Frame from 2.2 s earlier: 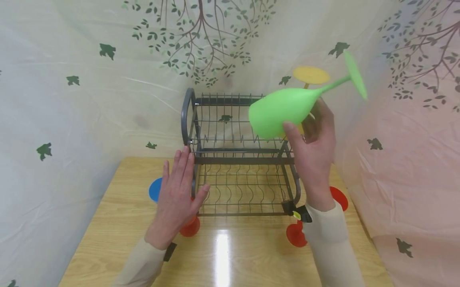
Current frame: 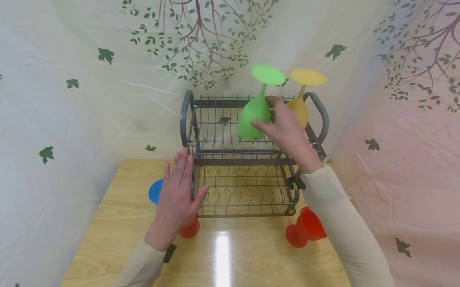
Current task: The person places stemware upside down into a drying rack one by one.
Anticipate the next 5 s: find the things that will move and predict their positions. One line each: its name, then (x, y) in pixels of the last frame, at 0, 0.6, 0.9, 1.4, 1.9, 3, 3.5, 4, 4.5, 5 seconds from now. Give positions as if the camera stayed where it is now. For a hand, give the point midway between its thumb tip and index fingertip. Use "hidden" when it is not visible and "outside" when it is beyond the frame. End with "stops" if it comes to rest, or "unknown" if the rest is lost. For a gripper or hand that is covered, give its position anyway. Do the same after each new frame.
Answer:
right hand: (261, 109) (260, 111) (260, 109) (269, 108) (281, 126) (277, 172) (268, 185) (265, 192) (262, 197) (262, 197)

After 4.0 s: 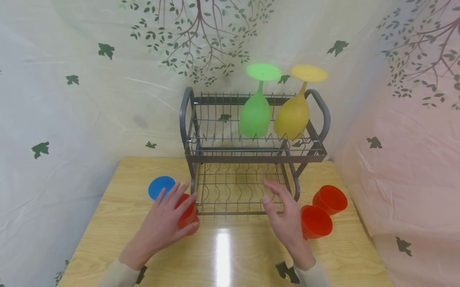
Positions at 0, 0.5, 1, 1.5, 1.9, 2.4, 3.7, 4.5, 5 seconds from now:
red plastic wine glass: (187, 214) (187, 214) (187, 214) (186, 214) (185, 217) (184, 218) (201, 213) (209, 211) (213, 207)
left hand: (199, 208) (197, 212) (195, 213) (194, 215) (193, 218) (188, 220) (189, 206) (193, 205) (197, 203)

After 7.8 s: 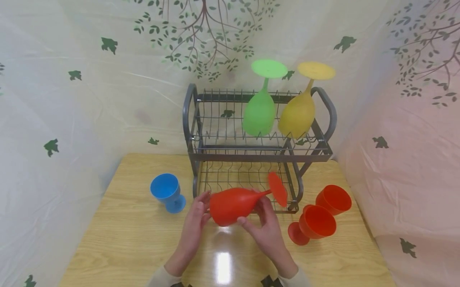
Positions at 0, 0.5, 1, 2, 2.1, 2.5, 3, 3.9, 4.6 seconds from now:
red plastic wine glass: (236, 205) (243, 199) (245, 197) (251, 192) (251, 190) (252, 183) (251, 173) (251, 148) (243, 121)
left hand: (207, 196) (199, 194) (192, 183) (200, 167) (200, 167) unknown
right hand: (245, 203) (252, 198) (254, 195) (261, 190) (262, 188) (263, 181) (262, 172) (264, 145) (256, 117)

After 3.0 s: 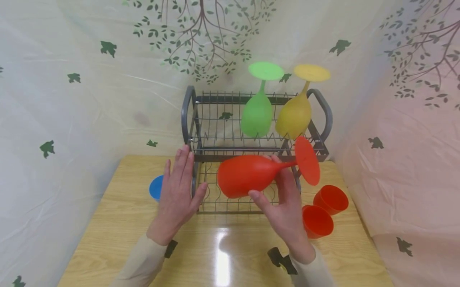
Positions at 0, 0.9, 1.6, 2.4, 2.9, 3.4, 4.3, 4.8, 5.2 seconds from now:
red plastic wine glass: (249, 174) (249, 149) (240, 122) (230, 103) (223, 101) (222, 104) (218, 109) stops
right hand: (260, 173) (262, 146) (253, 119) (237, 98) (228, 95) (222, 96) (217, 105) stops

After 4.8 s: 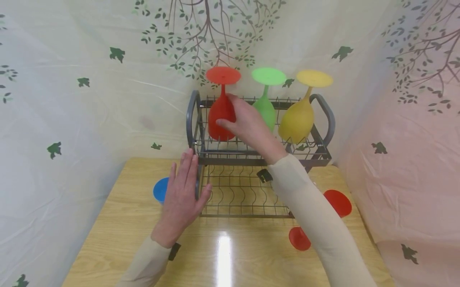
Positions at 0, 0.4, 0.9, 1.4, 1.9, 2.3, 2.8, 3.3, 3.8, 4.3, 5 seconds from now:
left hand: (203, 170) (204, 170) (204, 169) (203, 167) (202, 168) (199, 173) (196, 182) (188, 189) (185, 188) stops
right hand: (222, 108) (224, 108) (236, 114) (250, 129) (258, 149) (260, 164) (256, 178) (257, 189) (257, 196) (255, 199) (251, 198)

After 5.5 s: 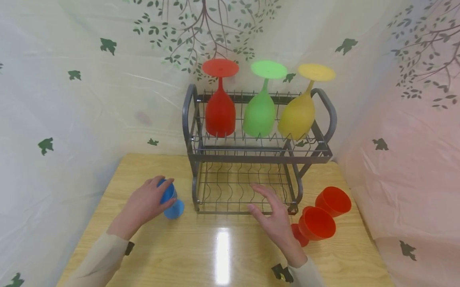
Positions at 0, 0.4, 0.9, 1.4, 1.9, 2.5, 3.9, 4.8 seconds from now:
blue plastic wine glass: (168, 194) (165, 201) (169, 211) (177, 215) (188, 212) (199, 204) (223, 196) (230, 195)
left hand: (175, 190) (169, 195) (169, 199) (172, 200) (179, 198) (185, 192) (206, 186) (212, 186)
right hand: (251, 196) (252, 196) (253, 196) (254, 197) (255, 198) (259, 196) (248, 200) (241, 199)

